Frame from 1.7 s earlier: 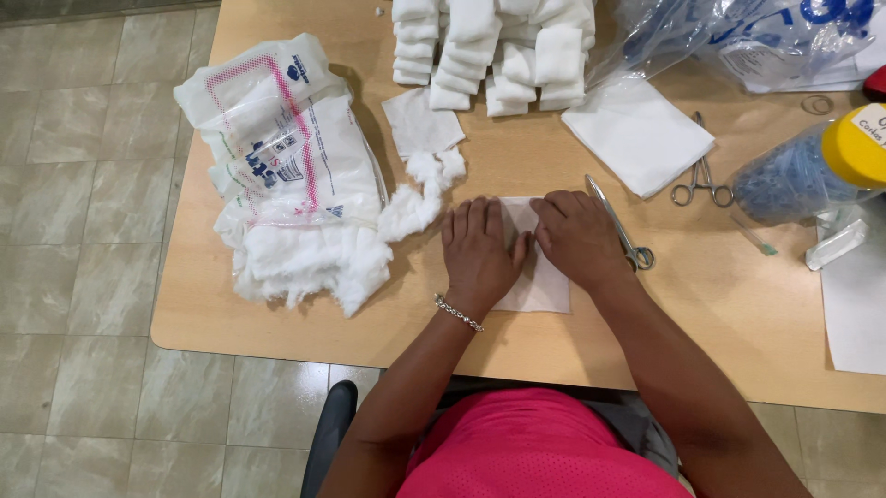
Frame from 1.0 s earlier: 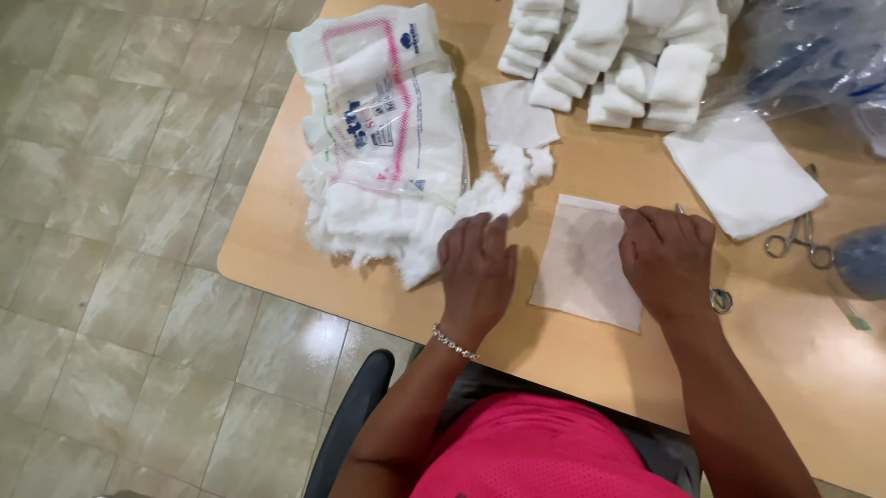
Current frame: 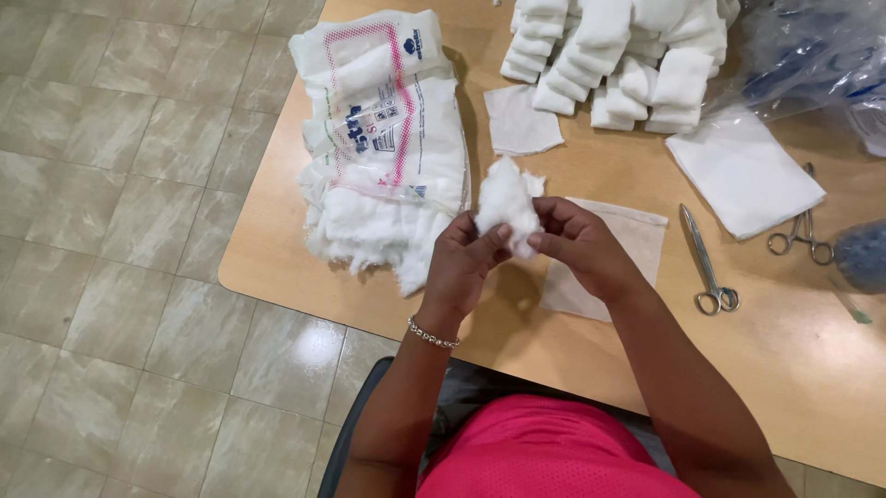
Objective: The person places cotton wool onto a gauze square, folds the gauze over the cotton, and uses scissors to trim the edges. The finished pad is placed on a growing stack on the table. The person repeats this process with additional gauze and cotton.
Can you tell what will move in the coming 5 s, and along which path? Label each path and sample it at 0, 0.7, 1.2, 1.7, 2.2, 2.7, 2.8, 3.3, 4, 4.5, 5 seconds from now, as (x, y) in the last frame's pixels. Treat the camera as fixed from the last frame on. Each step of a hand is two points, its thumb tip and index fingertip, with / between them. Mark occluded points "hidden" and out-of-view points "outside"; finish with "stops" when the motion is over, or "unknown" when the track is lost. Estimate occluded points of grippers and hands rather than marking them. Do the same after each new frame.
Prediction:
large cotton wool wad: (505, 208) (502, 240) (514, 259) (516, 270) (527, 263) (509, 268) stops
ragged cotton wool piece: (532, 184) (532, 184) (532, 184) (532, 184) (532, 184) (523, 174) (522, 174) (527, 207) (543, 234) (532, 228) (528, 235)
left hand: (510, 224)/(496, 221) (523, 254)/(506, 241) (528, 276)/(516, 258) (512, 267)/(502, 242) (489, 214)/(484, 207) (502, 183)/(503, 164) (509, 187)/(505, 162) (509, 200)/(507, 198) (525, 227)/(523, 216) (523, 226)/(519, 220) (532, 236)/(528, 229)
right hand: (526, 239)/(521, 212) (532, 246)/(534, 236) (526, 255)/(527, 224) (517, 254)/(513, 249) (537, 249)/(540, 252) (535, 215)/(553, 193) (536, 206)/(563, 169) (549, 225)/(556, 202) (560, 232)/(565, 221) (553, 237)/(560, 220) (540, 240)/(547, 226)

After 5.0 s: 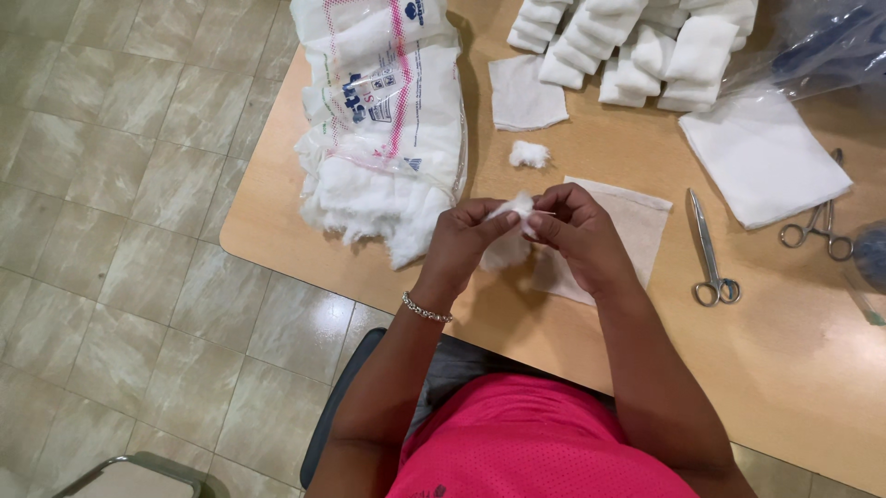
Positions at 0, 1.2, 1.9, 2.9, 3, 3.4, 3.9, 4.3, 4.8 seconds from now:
large cotton wool wad: (505, 249) (517, 218) (515, 220) (524, 231) (524, 230) (534, 216) (569, 240) (568, 247) (575, 243)
left hand: (519, 214)/(517, 207) (505, 227)/(501, 198) (512, 217)/(507, 200) (529, 229)/(523, 209) (525, 236)/(521, 215) (535, 244)/(542, 223) (563, 224)/(559, 242) (563, 218)/(555, 224) (579, 264)/(559, 229)
right hand: (527, 218)/(536, 204) (539, 220)/(551, 204) (529, 216)/(539, 198) (531, 226)/(538, 211) (528, 227)/(538, 206) (546, 218)/(545, 210) (577, 228)/(577, 218) (576, 255)/(597, 217) (584, 250)/(611, 220)

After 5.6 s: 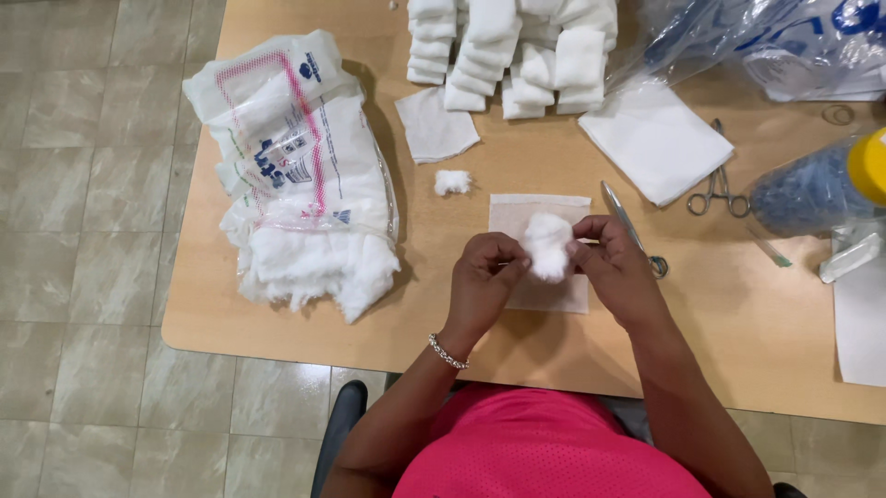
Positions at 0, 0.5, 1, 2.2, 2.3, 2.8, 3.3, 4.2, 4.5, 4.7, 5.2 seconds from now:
thin white gauze square: (539, 253) (539, 253) (539, 253) (539, 253) (539, 253) (535, 252) (534, 255) (521, 254) stops
large cotton wool wad: (547, 246) (549, 230) (544, 228) (537, 234) stops
left hand: (526, 261)/(521, 256) (523, 247)/(533, 213) (529, 256)/(536, 217) (505, 214)/(514, 210) (501, 210)/(512, 209) (515, 240)/(514, 225) (517, 260)/(507, 232) (525, 262)/(513, 236) (525, 264)/(508, 242) (526, 264)/(508, 238) (534, 261)/(524, 236)
right hand: (571, 242)/(580, 233) (564, 244)/(563, 216) (560, 251)/(555, 228) (533, 251)/(530, 210) (530, 252)/(529, 218) (540, 244)/(530, 204) (528, 240)/(527, 230) (534, 242)/(529, 230) (532, 236)/(526, 226) (528, 236)/(528, 229) (542, 230)/(541, 224)

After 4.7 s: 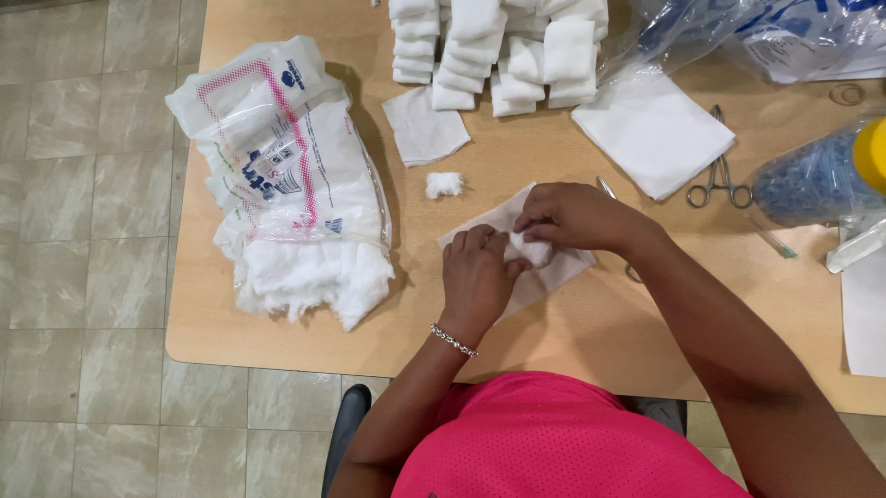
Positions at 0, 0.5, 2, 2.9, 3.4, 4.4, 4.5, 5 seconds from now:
left hand: (523, 265)/(504, 239) (530, 265)/(519, 239) (515, 261)/(517, 249) (451, 243)/(436, 224) (455, 245)/(452, 225) (479, 273)/(485, 267) (492, 260)/(493, 239) (501, 255)/(503, 245)
right hand: (523, 238)/(524, 230) (537, 232)/(536, 226) (535, 255)/(533, 237) (547, 200)/(551, 175) (547, 201)/(541, 182) (560, 215)/(557, 214) (551, 229)/(546, 225) (525, 259)/(527, 247)

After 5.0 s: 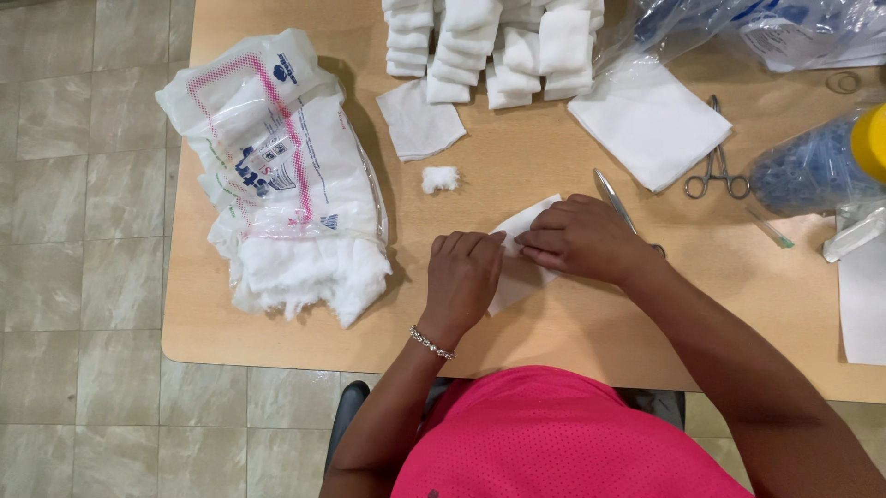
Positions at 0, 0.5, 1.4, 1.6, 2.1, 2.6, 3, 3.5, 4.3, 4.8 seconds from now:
thin white gauze square: (521, 249) (521, 239) (518, 235) stops
left hand: (499, 249)/(501, 239) (523, 251)/(512, 232) (527, 255)/(525, 245) (522, 257)/(520, 245) (522, 245)/(523, 237) (510, 246)/(522, 242) (515, 234)/(517, 227) (493, 268)/(488, 257) (503, 295)/(505, 288) (502, 230)/(514, 222)
right hand: (523, 252)/(525, 240) (539, 253)/(541, 233) (536, 270)/(540, 261) (536, 241)/(541, 235) (577, 248)/(579, 225) (557, 214)/(568, 204) (539, 237)/(541, 229) (524, 230)/(522, 224) (510, 234)/(516, 216) (539, 239)/(541, 227)

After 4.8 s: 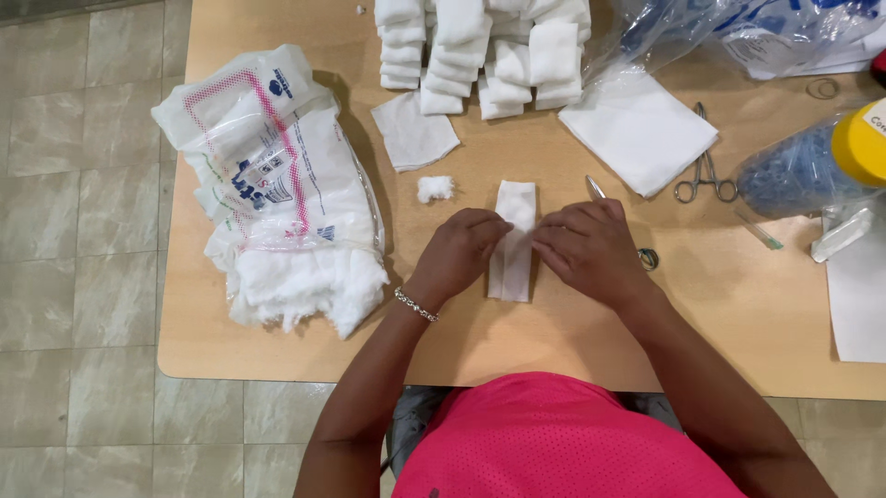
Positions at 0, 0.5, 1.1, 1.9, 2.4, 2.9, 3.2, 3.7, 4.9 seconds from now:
thin white gauze square: (514, 241) (511, 239) (514, 239) (514, 223) (515, 223) (517, 242) stops
left hand: (498, 238)/(510, 230) (501, 231)/(513, 233) (516, 243)/(512, 233) (506, 263)/(497, 258) (504, 261)/(516, 252) (512, 251)/(517, 241) (514, 245)/(518, 238) stops
right hand: (535, 247)/(537, 235) (524, 256)/(526, 249) (521, 296)/(520, 287) (527, 242)/(520, 234) (535, 214)/(535, 185) (511, 193)/(516, 178) (518, 199)/(522, 185) (522, 181)/(521, 167) (519, 188)/(532, 166)

